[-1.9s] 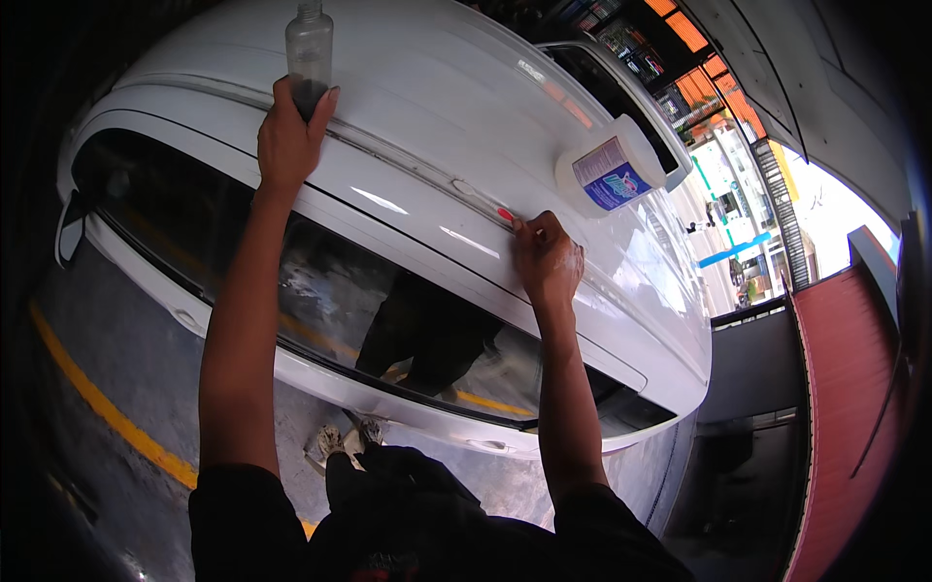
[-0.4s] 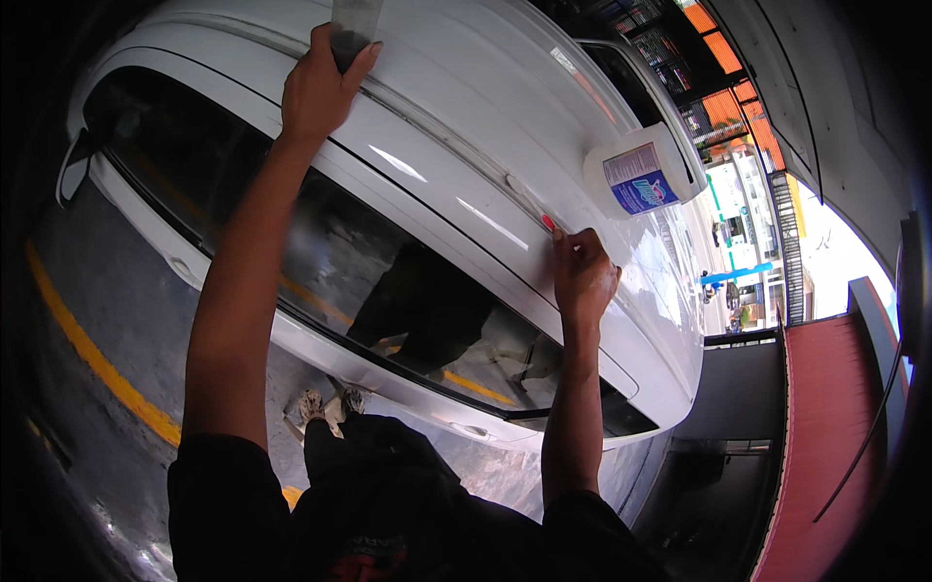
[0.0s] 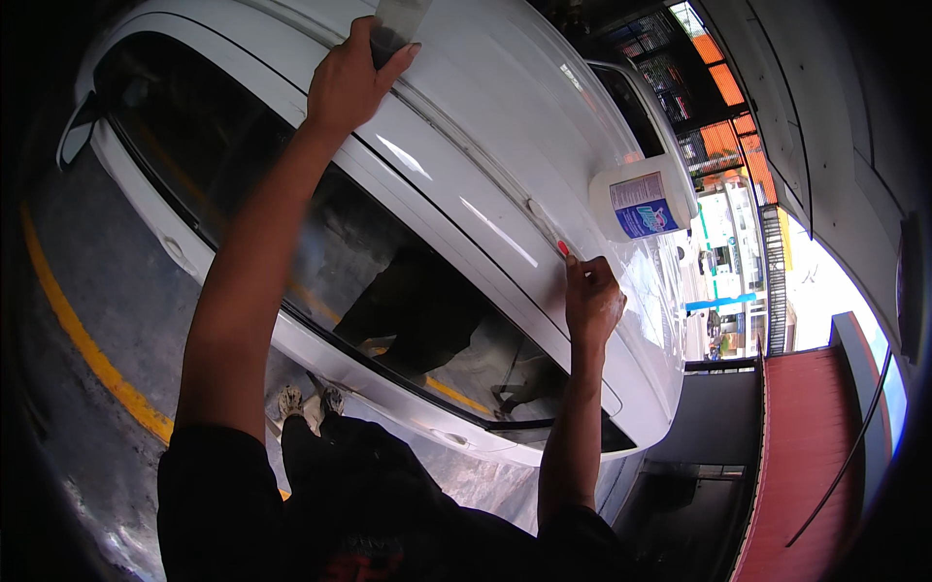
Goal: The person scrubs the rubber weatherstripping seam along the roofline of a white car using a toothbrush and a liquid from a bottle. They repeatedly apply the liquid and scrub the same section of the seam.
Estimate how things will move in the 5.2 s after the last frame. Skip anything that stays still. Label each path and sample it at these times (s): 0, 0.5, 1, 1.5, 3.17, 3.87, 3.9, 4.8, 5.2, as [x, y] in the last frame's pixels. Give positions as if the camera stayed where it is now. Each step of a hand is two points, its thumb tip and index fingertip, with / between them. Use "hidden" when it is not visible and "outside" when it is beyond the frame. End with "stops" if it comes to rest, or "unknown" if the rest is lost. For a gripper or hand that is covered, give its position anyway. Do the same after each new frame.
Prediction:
white and red toothbrush: [559, 243] [536, 205] [529, 201] [563, 251] [545, 224] [557, 239] [550, 228] [547, 227] [559, 241]
small clear plastic bottle: [399, 20] [401, 34] [401, 26] [395, 20] [397, 40] [392, 47] [396, 49] [389, 46] [400, 44]
right hand: [569, 258]/[575, 275] [549, 221]/[559, 239] [544, 219]/[554, 236] [575, 265]/[581, 285] [557, 238]/[565, 257] [568, 251]/[573, 270] [563, 244]/[569, 262] [559, 242]/[567, 260] [569, 256]/[577, 275]

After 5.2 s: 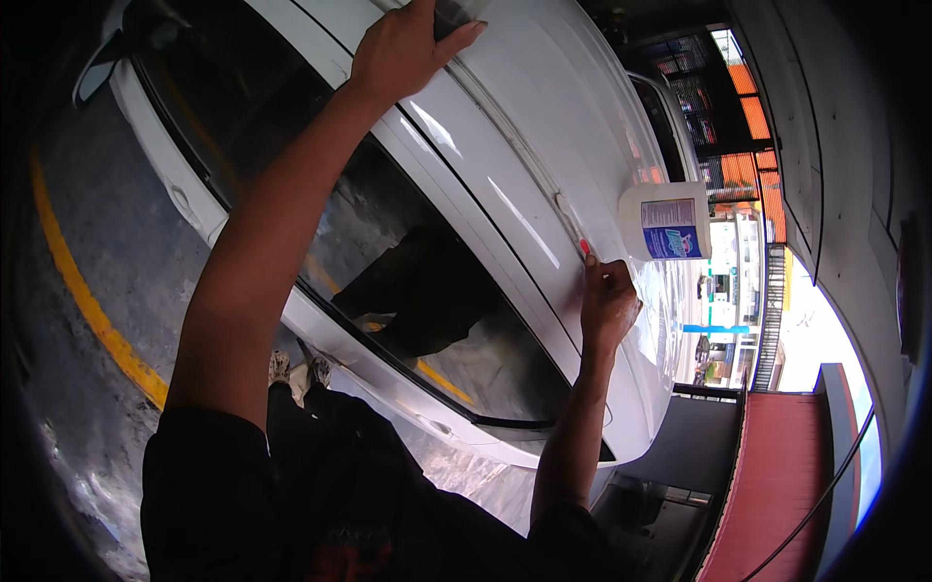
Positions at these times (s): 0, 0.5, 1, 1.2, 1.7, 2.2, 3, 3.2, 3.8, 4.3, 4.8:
white and red toothbrush: [582, 242] [558, 204] [546, 184] [614, 338] [554, 203] [566, 228] [552, 188] [594, 253] [536, 319] [523, 333] [569, 307]
small clear plastic bottle: [454, 13] outside outside outside outside outside outside [351, 34] [511, 364] [545, 354] [668, 331]
left hand: [467, 23]/outside [467, 23]/outside [470, 12]/outside [452, 8]/outside [456, 17]/outside [455, 14]/outside [450, 7]/outside [375, 93]/[349, 64] [519, 396]/[511, 339] [519, 384]/[515, 338] [554, 337]/[565, 317]
right hand: [590, 259]/[595, 278] [573, 227]/[581, 245] [558, 211]/[561, 226] [619, 350]/[617, 365] [567, 224]/[572, 240] [577, 248]/[576, 264] [567, 208]/[568, 214] [604, 271]/[600, 261] [533, 341]/[542, 323] [552, 398]/[579, 361] [649, 354]/[657, 328]

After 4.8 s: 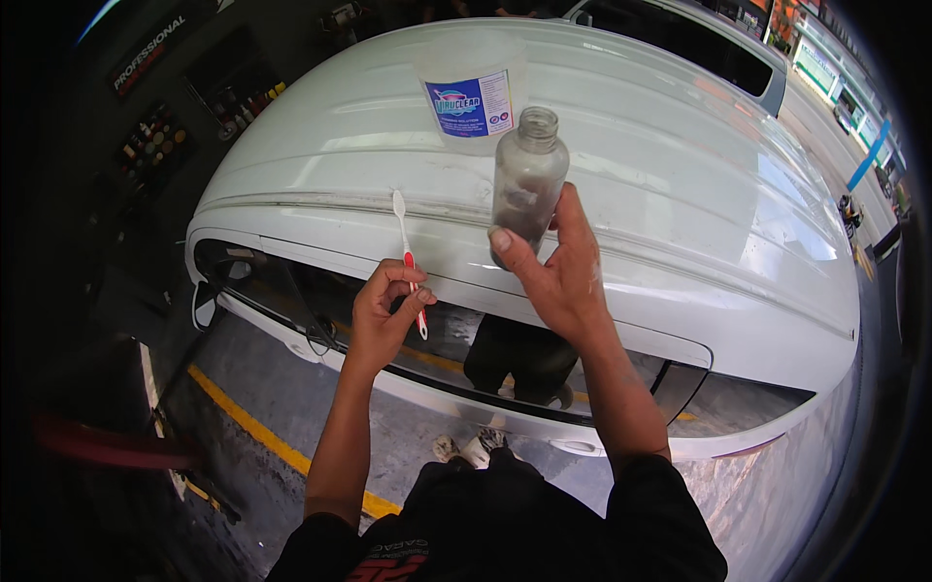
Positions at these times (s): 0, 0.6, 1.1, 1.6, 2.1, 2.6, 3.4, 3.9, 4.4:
white and red toothbrush: [409, 262] [449, 220] [426, 214] [490, 227] [467, 223] [544, 239] [507, 232] [565, 242] [519, 233]
small clear plastic bottle: [527, 185] [611, 73] [601, 82] [597, 89] [603, 84] [605, 100] [610, 98] [606, 97] [608, 88]
left hand: [428, 296]/[420, 272] [438, 223]/[448, 221] [415, 212]/[421, 214] [476, 227]/[483, 228] [464, 220]/[470, 220] [525, 235]/[535, 234] [505, 232]/[514, 229] [544, 237]/[551, 238] [510, 231]/[517, 230]
right hand: [491, 236]/[526, 195] [591, 75]/[616, 69] [585, 83]/[611, 72] [576, 91]/[608, 80] [586, 81]/[616, 72] [585, 85]/[614, 76] [591, 84]/[620, 73] [585, 88]/[615, 74] [594, 81]/[624, 68]

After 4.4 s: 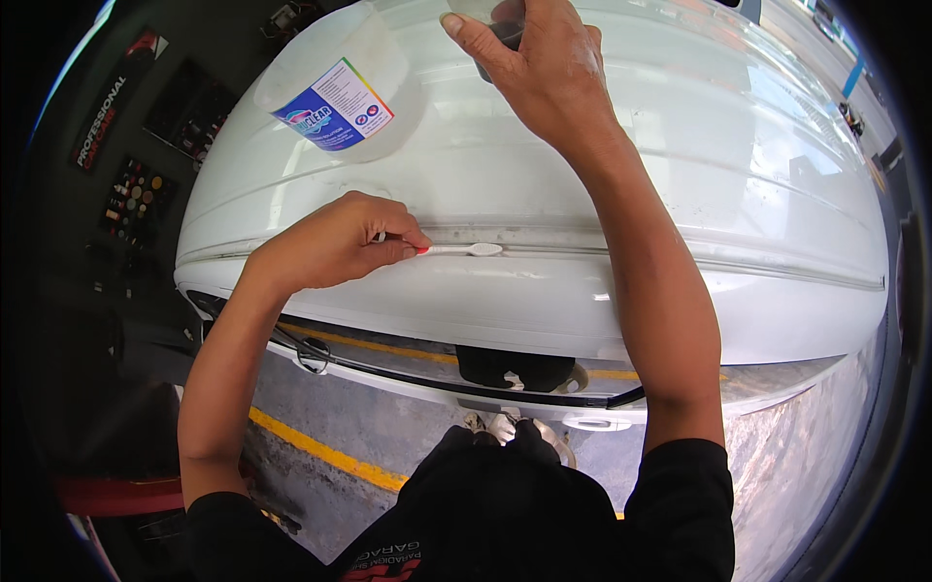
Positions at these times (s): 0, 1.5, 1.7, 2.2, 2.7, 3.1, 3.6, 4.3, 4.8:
white and red toothbrush: [427, 250] [437, 249] [467, 245] [367, 247] [332, 255] [347, 251] [479, 247] stops
small clear plastic bottle: [495, 25] [497, 31] [486, 33] [513, 27] [496, 26] [487, 25] [469, 37] [466, 37] [460, 18]
left hand: [414, 253]/[426, 246] [432, 248]/[442, 245] [445, 246]/[457, 242] [349, 251]/[359, 248] [324, 255]/[333, 249] [334, 253]/[344, 251] [444, 249]/[453, 243] [456, 252]/[467, 249] [462, 247]/[471, 242]
right hand: [466, 22]/outside [460, 35]/[509, 3] [456, 45]/[502, 12] [475, 27]/[521, 14] [462, 30]/[512, 13] [446, 40]/[497, 13] [448, 59]/[491, 26] [444, 59]/[489, 25] [437, 48]/[481, 11]

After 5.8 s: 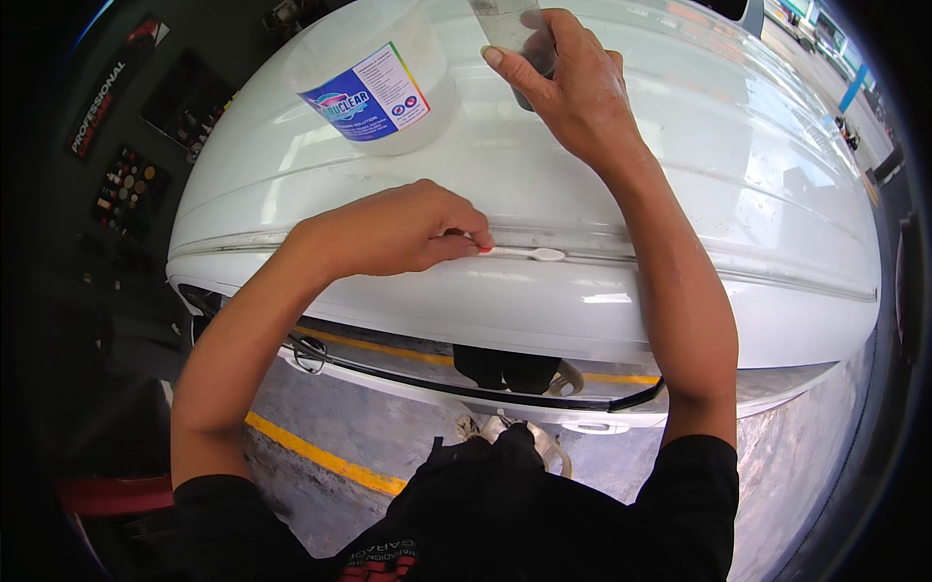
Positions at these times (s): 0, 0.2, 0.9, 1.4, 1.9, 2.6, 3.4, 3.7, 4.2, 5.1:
white and red toothbrush: [489, 250] [434, 250] [378, 249] [357, 250] [377, 243] [288, 255] [320, 248] [307, 249] [318, 243] [399, 242]
small clear plastic bottle: [515, 38] [514, 35] [530, 32] [516, 31] [507, 23] [494, 29] [488, 31] [490, 29] [472, 32] [471, 45]
left hand: [470, 253]/[480, 248] [417, 258]/[424, 255] [367, 257]/[375, 250] [348, 253]/[356, 248] [357, 247]/[366, 245] [295, 259]/[269, 269] [330, 256]/[287, 266] [321, 258]/[279, 270] [328, 250]/[287, 257] [391, 248]/[340, 255]
right hand: [494, 56]/[537, 27] [493, 47]/[535, 19] [493, 52]/[542, 25] [481, 55]/[527, 25] [476, 54]/[522, 27] [469, 63]/[514, 27] [461, 64]/[512, 28] [467, 64]/[516, 28] [447, 76]/[497, 32] [448, 80]/[496, 39]

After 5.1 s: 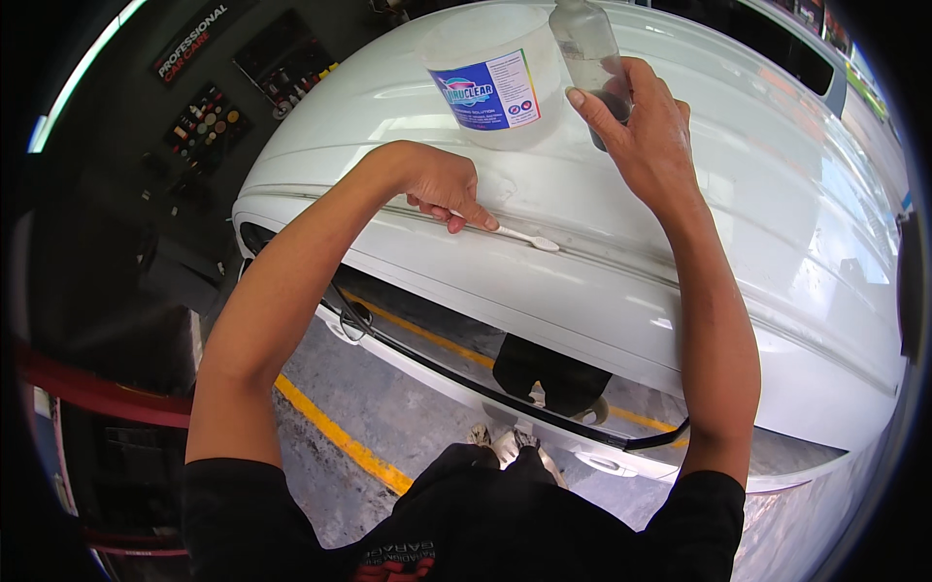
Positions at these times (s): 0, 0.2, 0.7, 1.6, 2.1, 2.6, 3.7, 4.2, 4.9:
white and red toothbrush: [488, 227] [408, 211] [380, 200] [373, 118] [368, 105] [453, 123] [407, 117] [368, 143] [442, 217]
small clear plastic bottle: [593, 70] [607, 55] [584, 71] [546, 116] [548, 111] [532, 123] [529, 131] [531, 138] [568, 92]
left hand: [480, 229]/[430, 224] [417, 221]/[373, 219] [380, 204]/[357, 214] [342, 134]/[339, 122] [346, 117]/[338, 109] [429, 119]/[401, 131] [377, 116]/[363, 128] [345, 143]/[339, 155] [424, 214]/[413, 217]
right hand: [570, 94]/[613, 70] [582, 81]/[624, 62] [563, 106]/[599, 74] [567, 151]/[565, 92] [575, 146]/[571, 88] [561, 155]/[553, 96] [550, 166]/[552, 110] [558, 168]/[556, 116] [574, 134]/[595, 90]

